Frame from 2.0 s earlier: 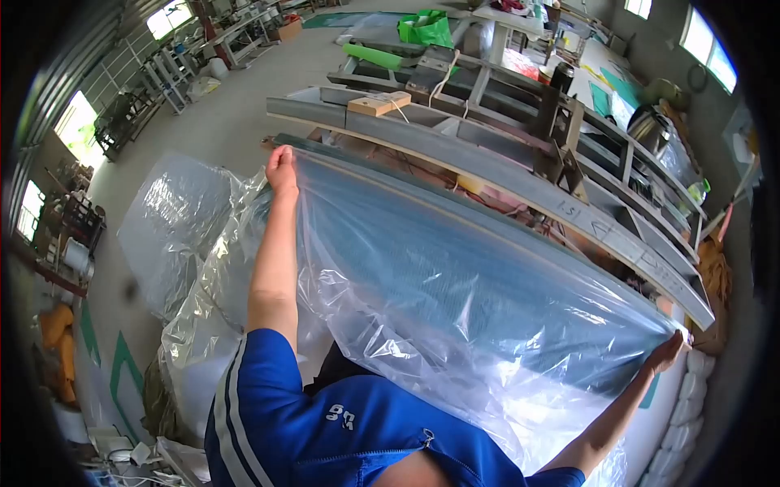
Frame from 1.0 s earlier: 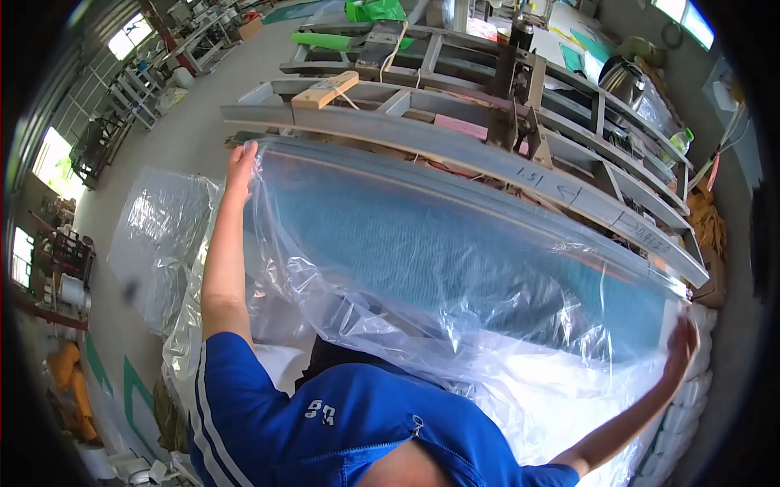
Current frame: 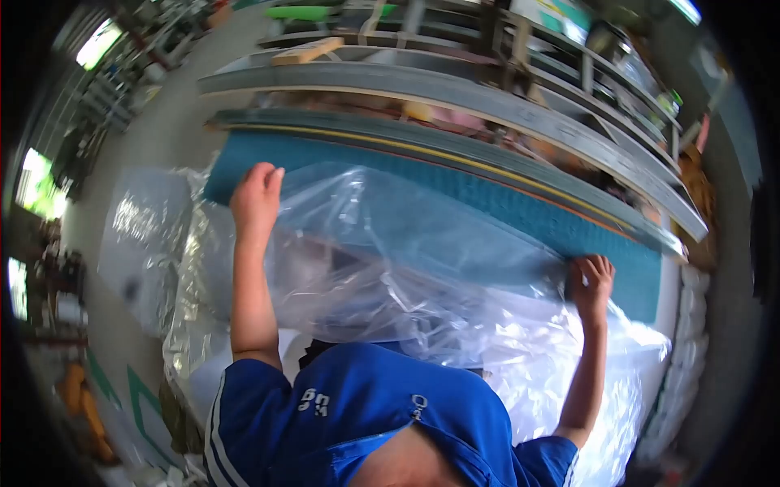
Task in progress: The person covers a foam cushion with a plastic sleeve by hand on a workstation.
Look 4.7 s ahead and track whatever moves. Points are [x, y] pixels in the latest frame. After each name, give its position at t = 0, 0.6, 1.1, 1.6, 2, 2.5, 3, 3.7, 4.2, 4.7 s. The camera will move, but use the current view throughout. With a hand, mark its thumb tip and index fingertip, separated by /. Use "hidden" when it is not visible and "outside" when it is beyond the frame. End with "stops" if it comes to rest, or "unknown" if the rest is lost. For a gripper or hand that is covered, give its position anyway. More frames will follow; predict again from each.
clear plastic sleeve: [427, 274] [438, 290] [426, 283] [417, 272] [416, 273] [422, 284] [420, 276] [414, 273] [418, 257] [441, 248]
left hand: [281, 173]/[272, 172] [340, 242]/[331, 206] [302, 249]/[292, 237] [297, 205]/[298, 205] [303, 173]/[324, 204] [319, 220]/[321, 220] [312, 203]/[301, 204] [285, 186]/[289, 186] [206, 144]/[211, 140] [281, 147]/[281, 140]
right hand: [576, 267]/[580, 262] [625, 292]/[626, 292] [618, 263]/[619, 264] [617, 262]/[619, 261] [616, 261]/[618, 259] [616, 263]/[619, 261] [616, 263]/[619, 262] [634, 295]/[633, 297] [701, 295]/[698, 284] [639, 253]/[641, 246]

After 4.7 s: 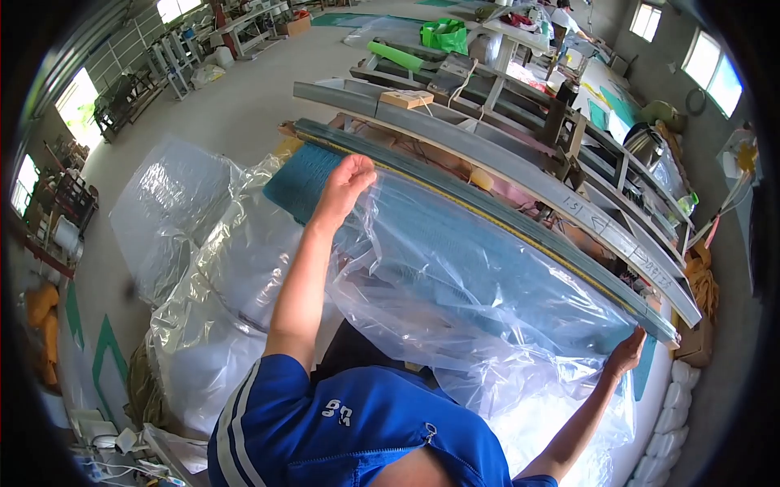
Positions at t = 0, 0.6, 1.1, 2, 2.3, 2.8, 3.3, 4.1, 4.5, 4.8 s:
clear plastic sleeve: [481, 298] [480, 285] [475, 267] [457, 296] [460, 342] [440, 349] [486, 327] [474, 342] [459, 339] [478, 326]
left hand: [374, 175]/[374, 169] [368, 156]/[367, 158] [375, 142]/[362, 148] [395, 201]/[409, 206] [412, 246]/[460, 267] [406, 284]/[425, 285] [409, 293]/[408, 289] [234, 192]/[229, 180] [322, 204]/[320, 176] [328, 191]/[330, 162]
right hand: [637, 332]/[640, 327] [629, 314]/[632, 311] [626, 286]/[632, 292] [623, 363]/[630, 363] [599, 287]/[600, 276] [440, 270]/[434, 265] [654, 217]/[642, 198] unknown

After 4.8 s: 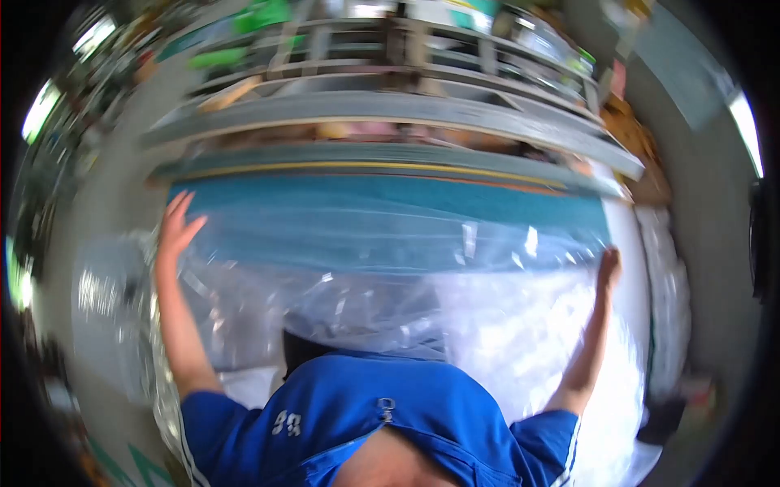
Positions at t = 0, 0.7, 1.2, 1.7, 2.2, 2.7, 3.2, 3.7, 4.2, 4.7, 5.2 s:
clear plastic sleeve: [390, 274] [467, 269] [477, 282] [476, 279] [469, 277] [444, 270] [366, 259] [354, 265] [349, 266] [327, 273] [315, 251]
left hand: [200, 220]/[189, 193] [197, 203]/[189, 192] [193, 202]/[188, 192] [193, 202]/[189, 192] [190, 202]/[186, 194] [200, 204]/[197, 195] [179, 200]/[169, 189] [169, 229]/[152, 234] [153, 244]/[156, 249] [155, 217]/[147, 218] [162, 181]/[155, 185]
right hand: [607, 247]/[606, 249] [615, 228]/[610, 232] [621, 256]/[614, 249] [613, 253]/[613, 248] [608, 249]/[603, 249] [622, 257]/[617, 251] [622, 240]/[623, 237] [616, 235]/[617, 230] [611, 227]/[613, 222] [612, 215]/[613, 211] [614, 210]/[615, 206]

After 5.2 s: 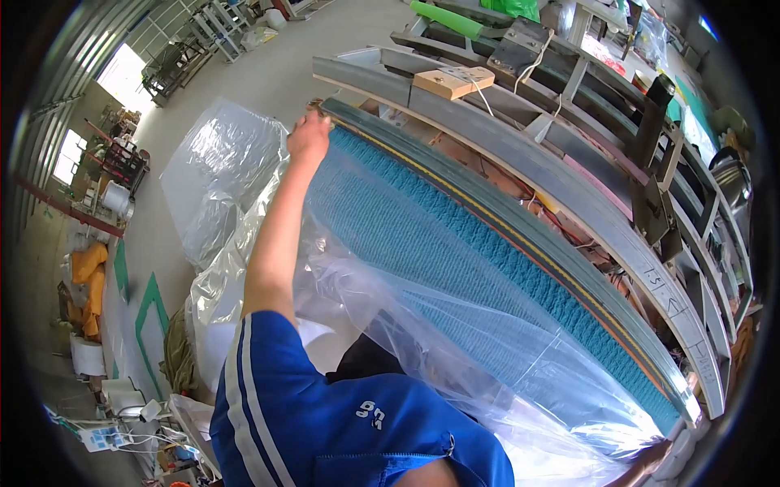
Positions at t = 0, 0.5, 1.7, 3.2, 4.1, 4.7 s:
clear plastic sleeve: [451, 310] [462, 323] [466, 324] [580, 434] [544, 363] [557, 378]
left hand: [327, 120]/[316, 118] [356, 157]/[346, 135] [299, 159]/[296, 143] [286, 106]/[291, 102] [368, 124]/[365, 122] [366, 123]/[360, 127]

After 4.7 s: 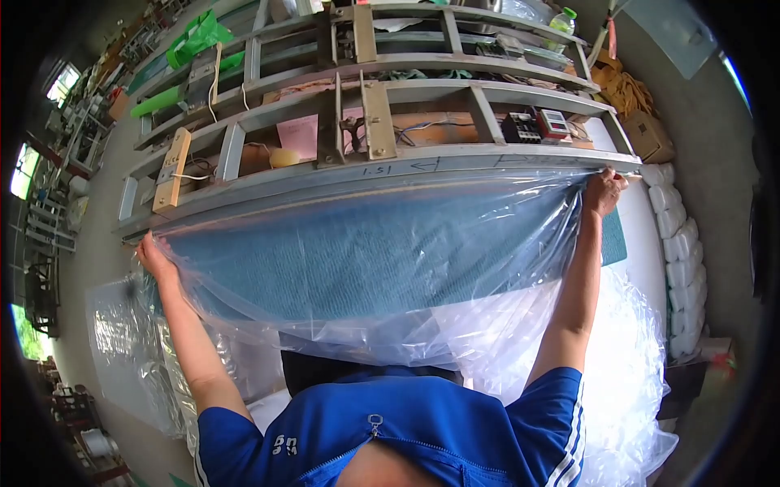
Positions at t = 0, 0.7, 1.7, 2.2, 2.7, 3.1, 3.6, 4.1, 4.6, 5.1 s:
clear plastic sleeve: [390, 274] [457, 291] [415, 301] [346, 306] [329, 294] [333, 289] [412, 287] [383, 267] [313, 269] [361, 269]
left hand: [147, 230]/[147, 235] [154, 266]/[156, 271] [225, 235]/[221, 235] [183, 293]/[166, 286] [179, 280]/[170, 278] [185, 253]/[183, 254] [102, 260]/[104, 256] [134, 238]/[135, 235] [137, 230]/[139, 240] [131, 232]/[139, 236]
right hand: [612, 167]/[616, 176] [631, 230]/[620, 230] [612, 215]/[620, 204] [555, 244]/[561, 237] [620, 235]/[624, 238] [622, 235]/[625, 237] [658, 211]/[655, 210] [591, 164]/[592, 164] [591, 158]/[606, 170] [598, 165]/[608, 172]

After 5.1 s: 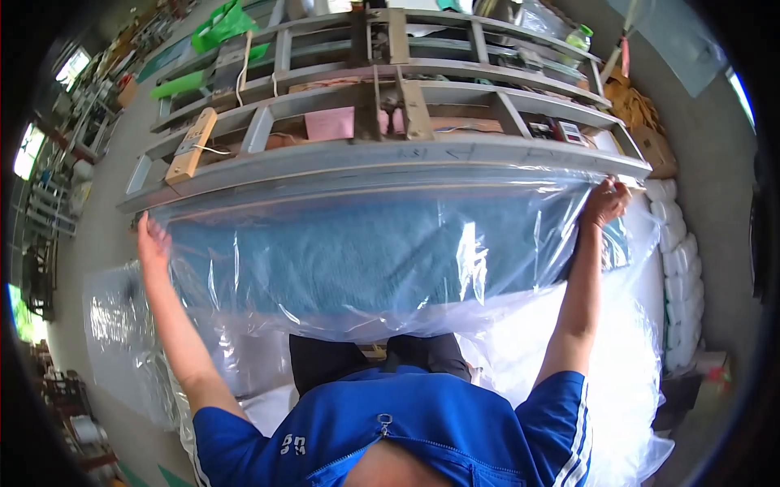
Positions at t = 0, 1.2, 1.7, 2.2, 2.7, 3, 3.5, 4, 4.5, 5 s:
clear plastic sleeve: [390, 262] [320, 294] [311, 310] [313, 306] [330, 308] [359, 287] [367, 287] [425, 303] [483, 318] [501, 321]
left hand: [143, 214]/[151, 219] [136, 268]/[140, 271] [123, 319]/[125, 318] [116, 312]/[120, 307] [126, 296]/[119, 289] [235, 256]/[230, 241] [208, 251]/[208, 266] [154, 247]/[149, 243] [253, 267]/[238, 250] [246, 265]/[237, 248]
right hand: [608, 176]/[617, 183] [605, 230]/[610, 231] [606, 227]/[612, 230] [606, 228]/[611, 230] [606, 229]/[611, 231] [606, 227]/[611, 231] [606, 225]/[610, 229] [528, 227]/[531, 218] [614, 230]/[647, 225] [652, 248]/[643, 254]

